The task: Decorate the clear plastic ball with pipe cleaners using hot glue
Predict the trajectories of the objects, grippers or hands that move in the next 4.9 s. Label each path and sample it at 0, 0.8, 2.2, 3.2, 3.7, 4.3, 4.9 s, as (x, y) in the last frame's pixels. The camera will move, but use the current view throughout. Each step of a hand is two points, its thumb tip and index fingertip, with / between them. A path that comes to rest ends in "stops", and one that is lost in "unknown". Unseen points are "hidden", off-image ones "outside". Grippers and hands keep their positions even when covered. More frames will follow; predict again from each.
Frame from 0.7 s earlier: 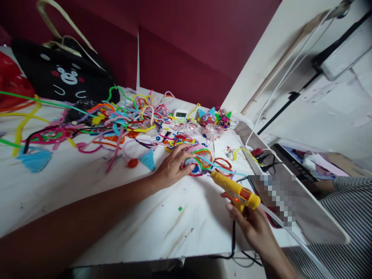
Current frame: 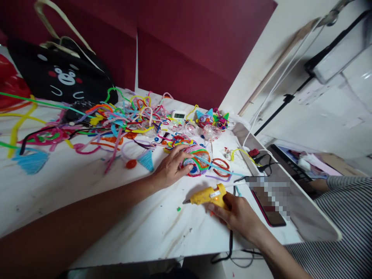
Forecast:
right hand: (209, 203)/(220, 210) (212, 171)/(202, 161) (212, 171)/(198, 162) (212, 172)/(198, 161) (212, 172)/(198, 160) (215, 175)/(203, 164) (213, 174)/(201, 164)

